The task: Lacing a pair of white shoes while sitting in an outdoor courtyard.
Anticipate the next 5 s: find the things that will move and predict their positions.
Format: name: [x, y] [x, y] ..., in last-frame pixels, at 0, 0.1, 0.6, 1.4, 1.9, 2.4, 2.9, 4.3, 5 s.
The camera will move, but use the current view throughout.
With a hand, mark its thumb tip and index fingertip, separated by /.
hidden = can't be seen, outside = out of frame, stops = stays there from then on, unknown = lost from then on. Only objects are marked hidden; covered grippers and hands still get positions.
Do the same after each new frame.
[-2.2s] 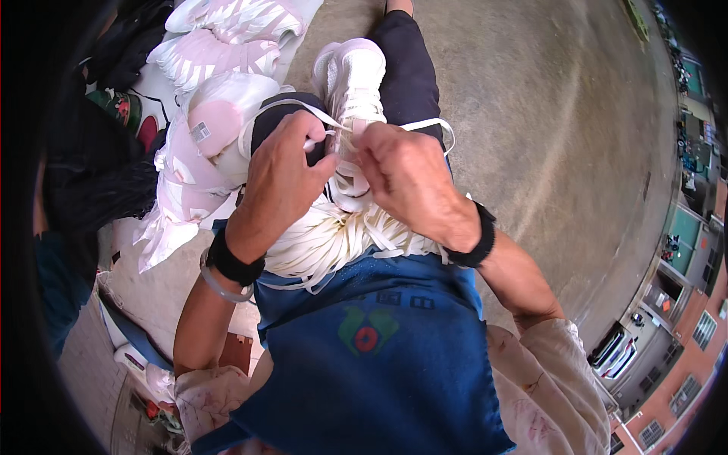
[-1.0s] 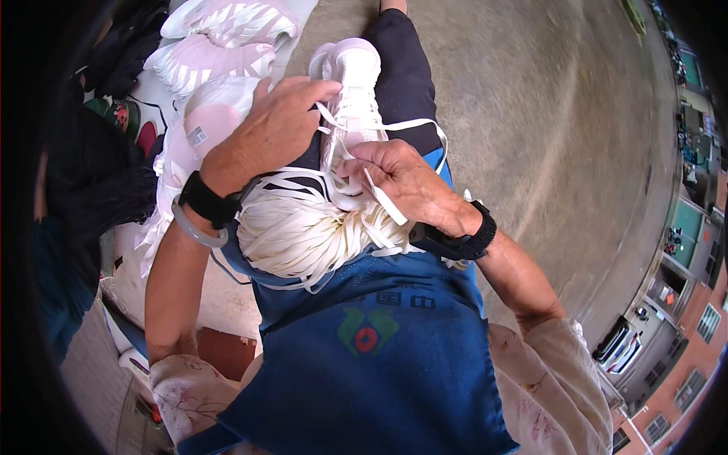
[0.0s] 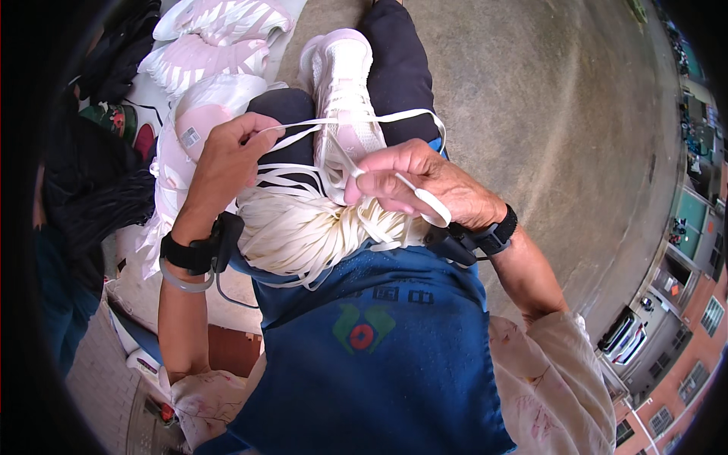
white and pink sneaker: [346, 113] [345, 113] [345, 115] [350, 113] [362, 110] [363, 117] [352, 115] [351, 114] [359, 110]
flat white shoelace: [338, 122] [338, 121] [336, 124] [347, 119] [361, 119] [359, 118] [354, 109] [356, 114] [354, 126]
left hand: [272, 135]/[275, 137] [272, 135]/[277, 135] [275, 135]/[268, 137] [255, 114]/[262, 124] [327, 199]/[354, 152] [214, 137]/[236, 130] [349, 130]/[348, 132] [343, 133]/[333, 133] [264, 310]/[262, 303]
right hand: [371, 198]/[346, 195] [378, 166]/[352, 181] [392, 179]/[377, 202] [383, 200]/[366, 205] [359, 196]/[344, 194] [411, 147]/[400, 150] [385, 123]/[380, 117] [396, 129]/[397, 116] [327, 225]/[332, 214]

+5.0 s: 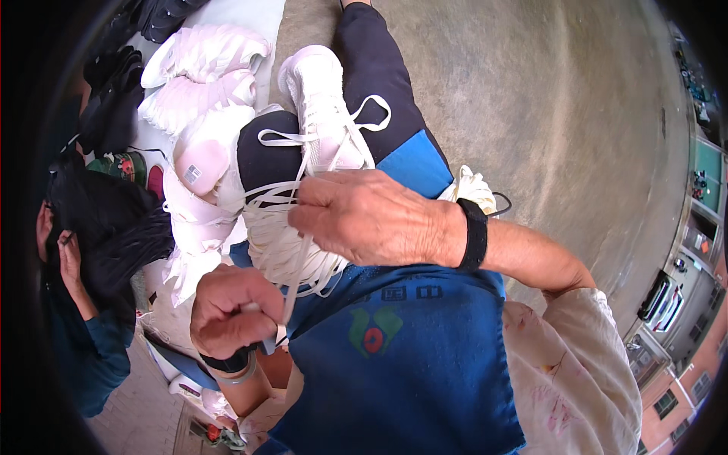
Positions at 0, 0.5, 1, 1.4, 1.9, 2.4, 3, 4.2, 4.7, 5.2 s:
left hand: [267, 320]/[268, 314] [310, 307]/[313, 309] [232, 294]/[247, 296] [179, 263]/[182, 256] [171, 210]/[184, 223] [236, 189]/[260, 194] [294, 187]/[291, 196] [292, 221]/[291, 216] [209, 198]/[241, 202] [180, 184]/[192, 214]
right hand: [321, 235]/[324, 224] [335, 226]/[322, 215] [345, 230]/[329, 212] [296, 237]/[283, 223] [305, 241]/[305, 229] [296, 263]/[290, 245] [302, 293]/[296, 276] [343, 160]/[334, 170] [404, 154]/[399, 166] [422, 118]/[407, 119]

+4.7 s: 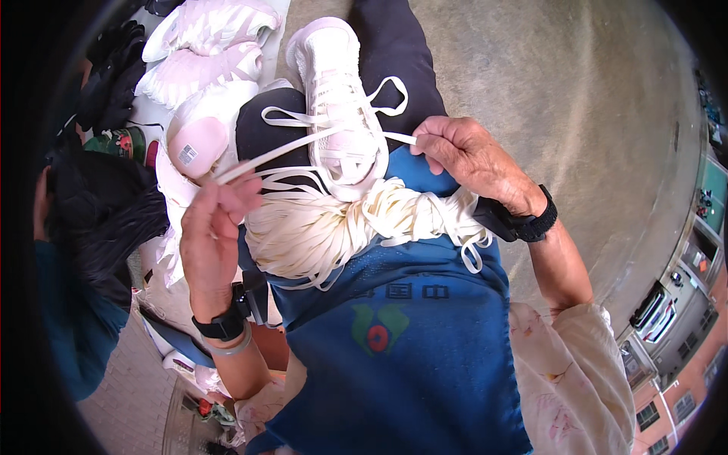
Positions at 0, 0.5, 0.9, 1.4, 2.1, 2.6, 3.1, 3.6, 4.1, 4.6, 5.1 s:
flat white shoelace: [342, 124] [343, 121] [343, 123] [342, 123] [344, 123] [341, 124] [342, 122] [332, 120] [321, 121] stops
left hand: [206, 180]/[241, 185] [173, 166]/[186, 199] [266, 153]/[256, 170] [277, 170]/[277, 157] [286, 165]/[281, 157] [311, 177]/[320, 176] [283, 152]/[285, 149] [288, 148]/[294, 143] [292, 138]/[296, 139] [288, 145]/[299, 143] [288, 149]/[302, 148]
right hand: [425, 145]/[417, 157] [451, 109]/[434, 108] [446, 137]/[433, 139] [466, 138]/[460, 117] [402, 138]/[405, 130] [381, 133]/[379, 124] [408, 136]/[392, 116] [357, 155]/[349, 145] [346, 145]/[349, 136] [341, 139]/[345, 131] [346, 141]/[343, 131]

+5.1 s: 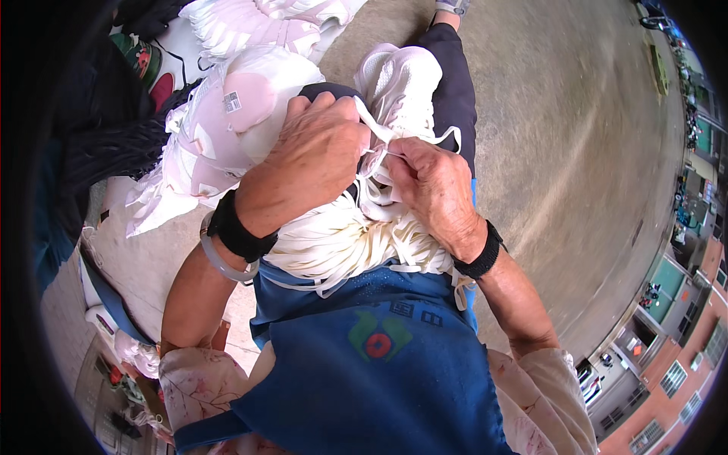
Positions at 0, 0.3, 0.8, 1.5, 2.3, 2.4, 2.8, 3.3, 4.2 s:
flat white shoelace: [383, 134] [387, 134] [400, 140] [400, 138] [392, 136] [391, 137] [390, 133] [396, 135] [407, 145]
left hand: [337, 148]/[351, 153] [344, 147]/[355, 150] [355, 141]/[358, 147] [363, 147]/[362, 151] [352, 148]/[354, 143] [355, 151]/[359, 144] [360, 148]/[368, 138] [350, 128]/[349, 103] [410, 178]/[406, 169]
right hand: [395, 163]/[396, 153] [395, 163]/[398, 153] [394, 166]/[394, 157] [394, 171]/[394, 159] [390, 167]/[389, 153] [389, 168]/[388, 152] [387, 166]/[389, 151] [439, 157]/[447, 146] [443, 179]/[441, 167]

